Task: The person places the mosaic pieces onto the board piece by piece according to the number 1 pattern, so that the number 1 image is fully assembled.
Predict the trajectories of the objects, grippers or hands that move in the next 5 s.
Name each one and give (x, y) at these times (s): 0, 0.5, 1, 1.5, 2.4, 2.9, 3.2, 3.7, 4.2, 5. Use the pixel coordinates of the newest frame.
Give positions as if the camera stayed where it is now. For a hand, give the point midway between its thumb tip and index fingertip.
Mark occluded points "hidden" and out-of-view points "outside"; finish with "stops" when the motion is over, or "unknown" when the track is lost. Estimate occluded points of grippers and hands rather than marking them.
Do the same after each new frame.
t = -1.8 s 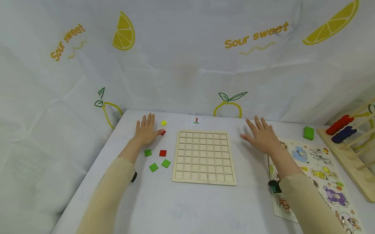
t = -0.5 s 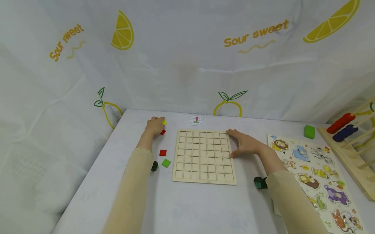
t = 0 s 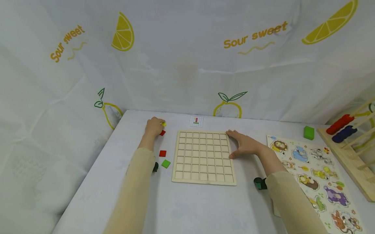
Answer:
yellow triangle tile: (164, 124) (163, 126) (164, 122) (175, 123) (192, 135) (195, 140) stops
left hand: (167, 124) (166, 125) (168, 122) (180, 122) (197, 134) (201, 138) (202, 139) (203, 140) (203, 140) (196, 134)

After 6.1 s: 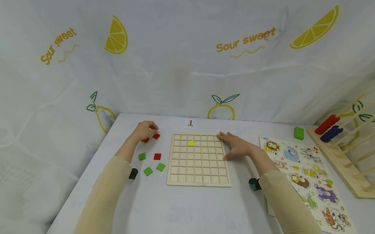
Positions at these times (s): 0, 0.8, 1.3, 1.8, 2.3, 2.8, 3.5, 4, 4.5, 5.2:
red square tile: (156, 136) (156, 136) (156, 136) (156, 136) (159, 133) (168, 133) (185, 135) (194, 138) (197, 141) (198, 143)
left hand: (161, 131) (160, 135) (160, 136) (159, 137) (163, 133) (172, 133) (189, 133) (199, 136) (203, 139) (203, 142)

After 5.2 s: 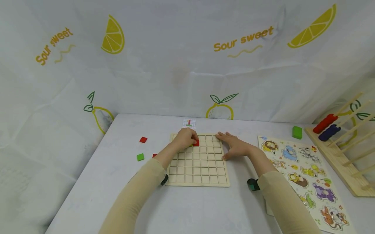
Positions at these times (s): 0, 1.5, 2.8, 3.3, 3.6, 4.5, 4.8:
red square tile: (143, 140) (143, 140) (144, 140) (143, 140) (143, 140) (151, 136) (159, 137)
left hand: (202, 142) (156, 128) (147, 140) (147, 141) (146, 141) (155, 137) (163, 137)

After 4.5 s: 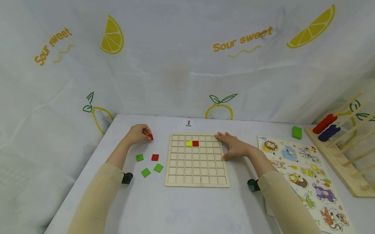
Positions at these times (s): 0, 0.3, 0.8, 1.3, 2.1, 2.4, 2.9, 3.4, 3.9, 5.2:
red square tile: (150, 136) (158, 138) (176, 138) (193, 143) (196, 149) stops
left hand: (154, 137) (163, 138) (179, 138) (197, 142) (201, 148) (201, 148) (198, 145) (183, 141) (167, 147) (159, 159)

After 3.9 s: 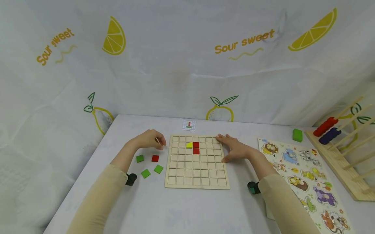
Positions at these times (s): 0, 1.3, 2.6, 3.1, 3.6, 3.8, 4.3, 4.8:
red square tile: (155, 158) (155, 158) (159, 152) (170, 152) (182, 154) (187, 154) (194, 157) (196, 158)
left hand: (167, 148) (159, 160) (162, 152) (174, 152) (187, 153) (192, 153) (200, 156) (202, 157)

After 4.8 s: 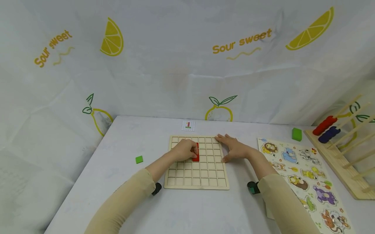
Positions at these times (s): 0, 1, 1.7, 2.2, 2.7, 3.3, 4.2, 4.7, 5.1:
left hand: (201, 157) (201, 156) (179, 146) (152, 148) (142, 156) (142, 161) (143, 161) (142, 159) (147, 155)

